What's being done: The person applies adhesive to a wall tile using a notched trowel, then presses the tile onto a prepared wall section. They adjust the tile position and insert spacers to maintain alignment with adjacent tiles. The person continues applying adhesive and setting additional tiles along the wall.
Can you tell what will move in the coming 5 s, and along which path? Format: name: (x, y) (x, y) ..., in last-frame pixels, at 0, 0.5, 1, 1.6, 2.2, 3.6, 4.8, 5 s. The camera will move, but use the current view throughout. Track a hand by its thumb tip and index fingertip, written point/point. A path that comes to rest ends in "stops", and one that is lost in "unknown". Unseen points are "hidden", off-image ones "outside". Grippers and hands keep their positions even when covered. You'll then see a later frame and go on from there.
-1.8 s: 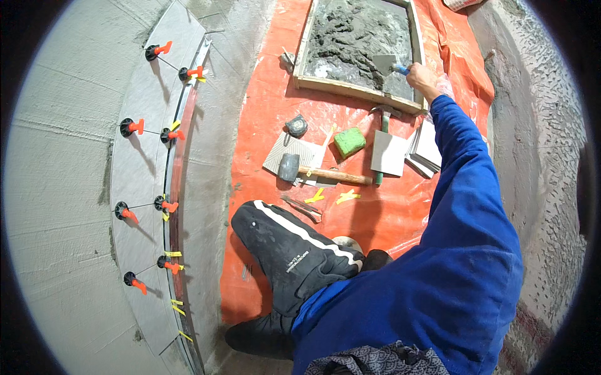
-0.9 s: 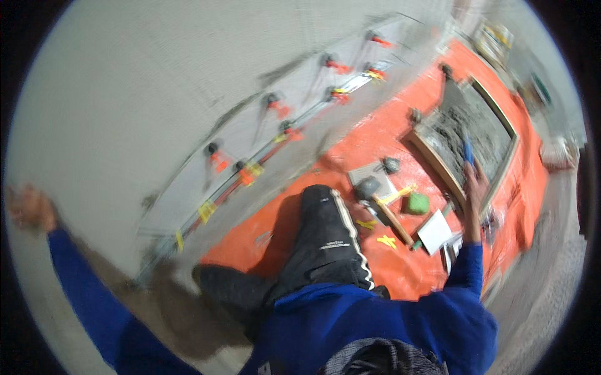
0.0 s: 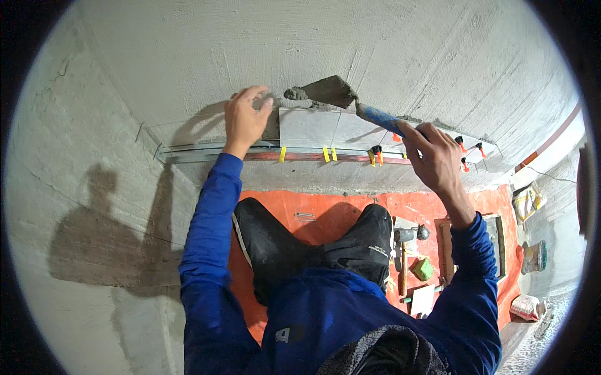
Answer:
blue-handled pointed trowel: (357, 105) (347, 107) (354, 110) (370, 117) (354, 108) (356, 106) (360, 97) (361, 104)
left hand: (269, 100)/(265, 88) (308, 107)/(292, 96) (303, 104)/(296, 98) (280, 100)/(275, 92) (281, 120)/(281, 105) (284, 116)/(286, 103) stops
right hand: (409, 139)/(400, 122) (397, 137)/(387, 120) (401, 139)/(391, 120) (419, 154)/(411, 135) (407, 137)/(396, 119) (409, 127)/(393, 112) stops

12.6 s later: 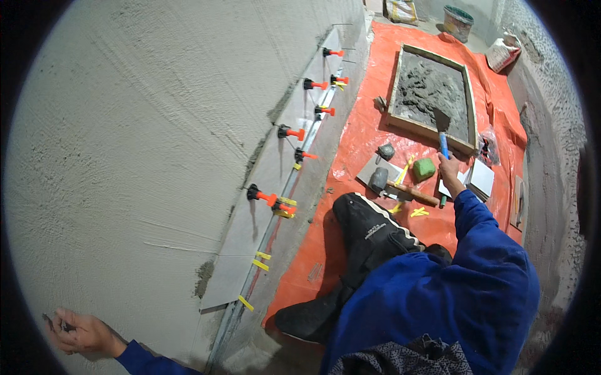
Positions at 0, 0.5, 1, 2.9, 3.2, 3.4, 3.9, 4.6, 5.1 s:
blue-handled pointed trowel: (442, 132) (450, 130) (446, 120) hidden (452, 140) stops
right hand: (440, 153)/(441, 158) (451, 152)/(451, 155) (451, 131)/(455, 131) (334, 261)/(301, 249) (329, 262)/(302, 250) (341, 257)/(312, 249) (357, 243)/(350, 234) (366, 227)/(356, 234) (367, 229)/(362, 226)

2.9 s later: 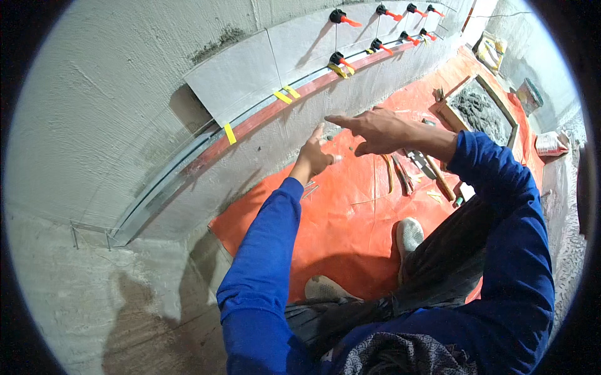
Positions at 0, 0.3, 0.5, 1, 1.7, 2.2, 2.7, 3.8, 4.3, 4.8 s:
left hand: (335, 140)/(332, 135) (339, 127)/(349, 118) (345, 126)/(354, 117) (329, 149)/(336, 156) (375, 182)/(383, 198) (345, 155)/(340, 158) (184, 104)/(174, 103) (180, 106)/(171, 100) (170, 111)/(169, 118) (171, 91)/(167, 96)
right hand: (359, 153)/(332, 117) (351, 154)/(334, 117) (365, 159)/(348, 119) (383, 162)/(378, 152) (386, 168)/(369, 175) (393, 161)/(389, 156) (327, 138)/(302, 108) (181, 124)/(174, 101) (311, 184)/(314, 180) (292, 171)/(289, 167)

